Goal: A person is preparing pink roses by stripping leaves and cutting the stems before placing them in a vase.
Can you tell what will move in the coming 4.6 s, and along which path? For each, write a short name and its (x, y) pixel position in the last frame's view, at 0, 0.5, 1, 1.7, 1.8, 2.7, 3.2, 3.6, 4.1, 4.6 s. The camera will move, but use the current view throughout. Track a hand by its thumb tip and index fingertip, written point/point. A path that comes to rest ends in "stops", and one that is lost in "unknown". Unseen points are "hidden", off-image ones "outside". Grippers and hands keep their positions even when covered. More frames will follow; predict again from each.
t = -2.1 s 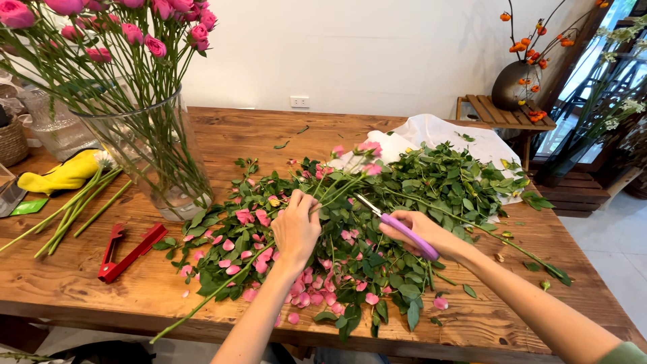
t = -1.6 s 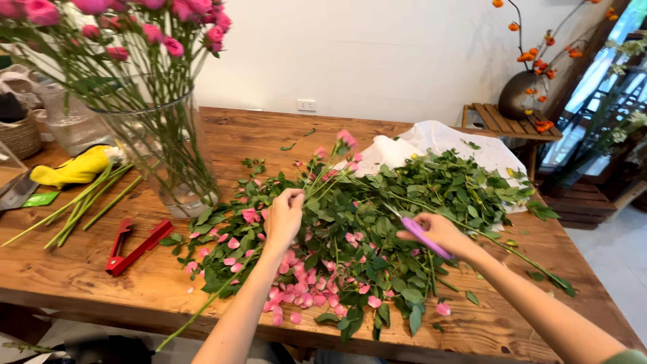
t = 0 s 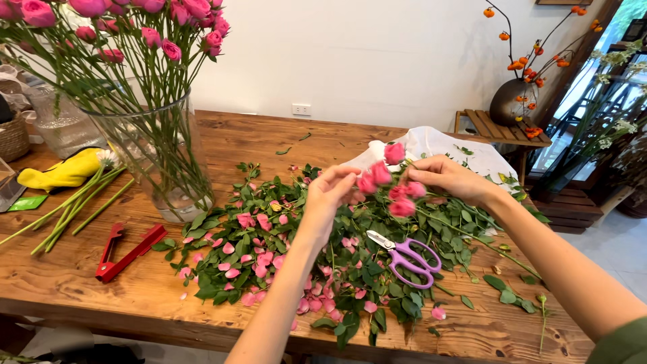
pink spray rose stem: (406, 197) (437, 199) (402, 192) (374, 131) (363, 121) (293, 120) (279, 135) (281, 129) (297, 139) (353, 132)
purple-handled scissors: (404, 256) (404, 256) (404, 256) (404, 256) (404, 256) (408, 261) (400, 257) (423, 255) (434, 226) (449, 246)
left hand: (353, 179)/(358, 173) (398, 172)/(407, 165) (391, 166)/(382, 172) (319, 132)/(322, 141) (365, 180)/(366, 175) (306, 128)/(313, 136) (291, 135)/(298, 141) (298, 133)/(307, 141) (320, 147)/(332, 155) (382, 158)/(387, 174)
right hand: (407, 171)/(402, 188) (434, 177)/(430, 199) (405, 179)/(400, 184) (374, 122)/(373, 121) (363, 110)/(363, 109) (417, 262)/(410, 245) (408, 265)/(401, 241) (403, 253)/(405, 245) (420, 207)/(425, 230) (424, 184)/(417, 182)

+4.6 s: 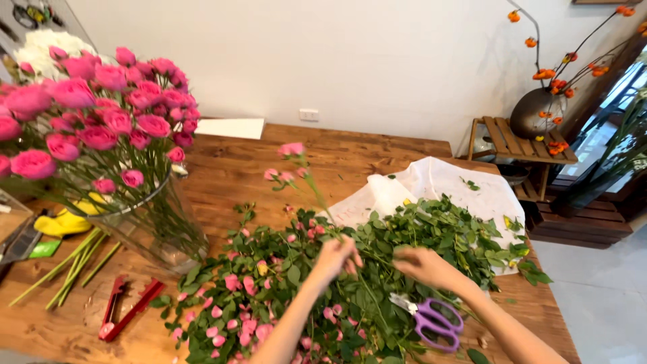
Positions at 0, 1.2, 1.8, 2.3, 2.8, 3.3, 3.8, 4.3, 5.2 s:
pink spray rose stem: (326, 207) (318, 197) (329, 202) (344, 203) (334, 204) (344, 214) (334, 216) (349, 217) (338, 208)
left hand: (353, 237)/(357, 254) (294, 174)/(301, 151) (305, 174)/(300, 168) (296, 172)/(291, 164) (321, 178)/(317, 176) (309, 164)/(316, 158) (323, 185)/(327, 174) (312, 147)/(311, 159) (334, 185)/(334, 180)
right hand: (394, 264)/(391, 255) (311, 176)/(306, 165) (319, 180)/(319, 179) (345, 177)/(344, 178) (343, 180)/(342, 176) (347, 196)/(343, 195) (346, 197)/(342, 200) (355, 195)/(352, 198) (339, 189)/(334, 176)

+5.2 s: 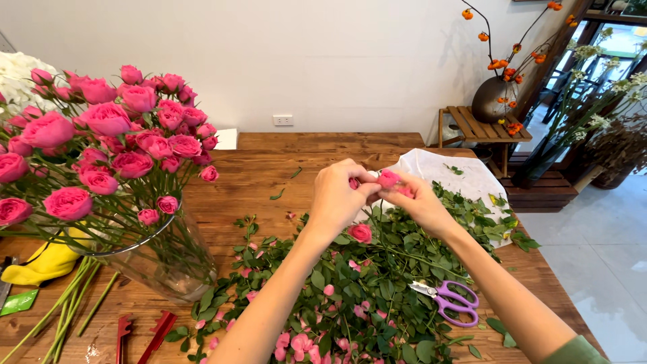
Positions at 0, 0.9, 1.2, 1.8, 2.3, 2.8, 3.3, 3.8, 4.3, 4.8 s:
pink spray rose stem: (382, 210) (384, 219) (387, 221) (374, 220) (379, 211) (382, 208) (364, 213) (359, 217) (368, 214) (365, 210)
left hand: (377, 188)/(377, 183) (379, 189)/(382, 178) (378, 183)/(380, 181) (355, 167)/(351, 171) (367, 183)/(362, 180) (346, 171)/(333, 167) (360, 184)/(360, 173) (364, 186)/(362, 182) stops
right hand: (379, 192)/(370, 179) (381, 202)/(377, 194) (383, 205)/(382, 199) (371, 200)/(370, 195) (367, 195)/(367, 188) (377, 188)/(377, 182) (370, 201)/(370, 194) (368, 193)/(367, 191) (376, 190)/(375, 190) (378, 189)/(377, 188)

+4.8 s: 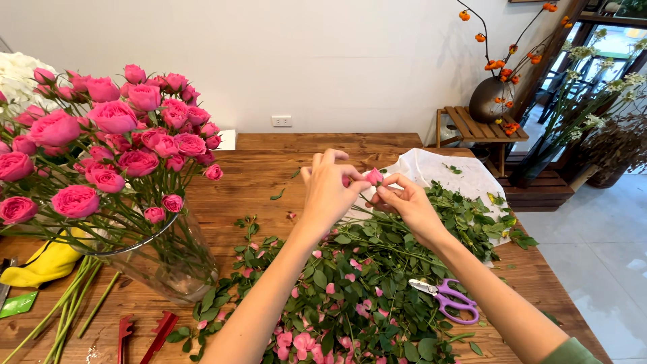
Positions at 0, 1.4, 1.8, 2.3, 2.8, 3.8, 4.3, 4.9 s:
pink spray rose stem: (366, 208) (400, 186) (414, 193) (381, 198) (381, 192) (389, 202) stops
left hand: (368, 187)/(364, 184) (404, 222)/(391, 207) (406, 222)/(397, 209) (375, 193)/(377, 203) (375, 194)/(380, 198) (398, 173)/(392, 171) (392, 173)/(390, 161) (370, 155)/(365, 156)
right hand: (378, 187)/(378, 187) (404, 168)/(400, 165) (402, 175)/(398, 173) (413, 181)/(396, 159) (367, 200)/(385, 159) (392, 178)/(391, 164) (389, 181)/(384, 175) (388, 184)/(385, 179)

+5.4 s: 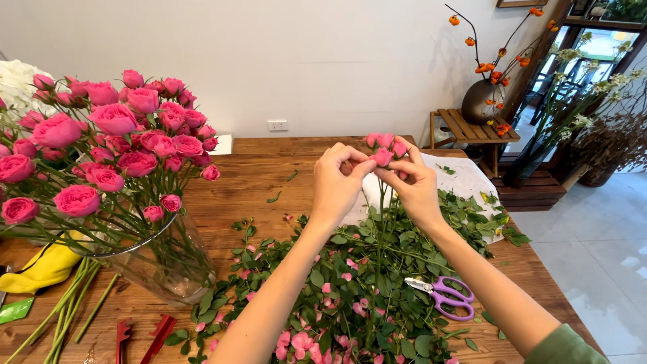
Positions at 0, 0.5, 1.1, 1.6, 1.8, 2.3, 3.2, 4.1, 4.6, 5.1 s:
pink spray rose stem: (383, 197) (384, 199) (379, 193) (363, 198) (366, 196) (389, 198) (378, 184) (364, 186) (339, 199) (164, 229)
left hand: (374, 164)/(369, 163) (382, 163)/(369, 158) (381, 164)/(366, 164) (360, 165)/(347, 166) (363, 166)/(351, 165) (360, 160)/(348, 155) (350, 209)/(339, 176) (338, 206)/(342, 206) (311, 215)/(318, 217) (196, 240)/(202, 238)
right hand: (375, 171)/(378, 165) (375, 165)/(382, 164) (374, 164)/(376, 160) (354, 167)/(356, 165) (357, 167)/(358, 163) (374, 167)/(381, 163) (379, 171)/(382, 163) (378, 189)/(386, 190) (350, 209)/(359, 211) (317, 175)/(311, 180)

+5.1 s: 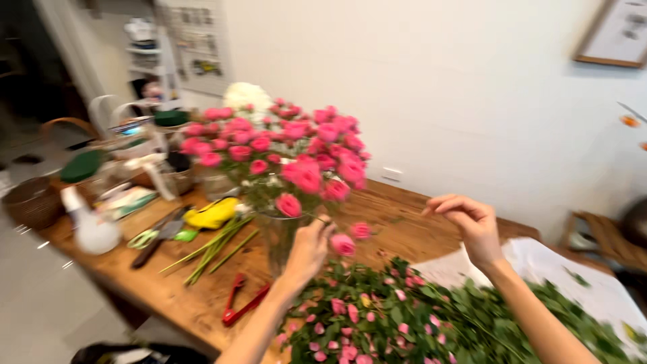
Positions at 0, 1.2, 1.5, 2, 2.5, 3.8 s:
pink spray rose stem: (321, 207) (280, 184) (283, 192) hidden hidden hidden
bunch of pink roses: (283, 162) (274, 143) (276, 148) (300, 162) (301, 153) (294, 180)
left hand: (332, 225)/(335, 226) (281, 211)/(281, 192) (242, 223)/(239, 213) (268, 196)/(264, 198) (271, 203)/(281, 192) (293, 210)/(300, 194)
right hand: (442, 211)/(436, 213) (289, 155)/(277, 142) (316, 180)/(310, 176) (321, 232)/(328, 219) (297, 212)/(299, 203) (315, 197)/(320, 191)

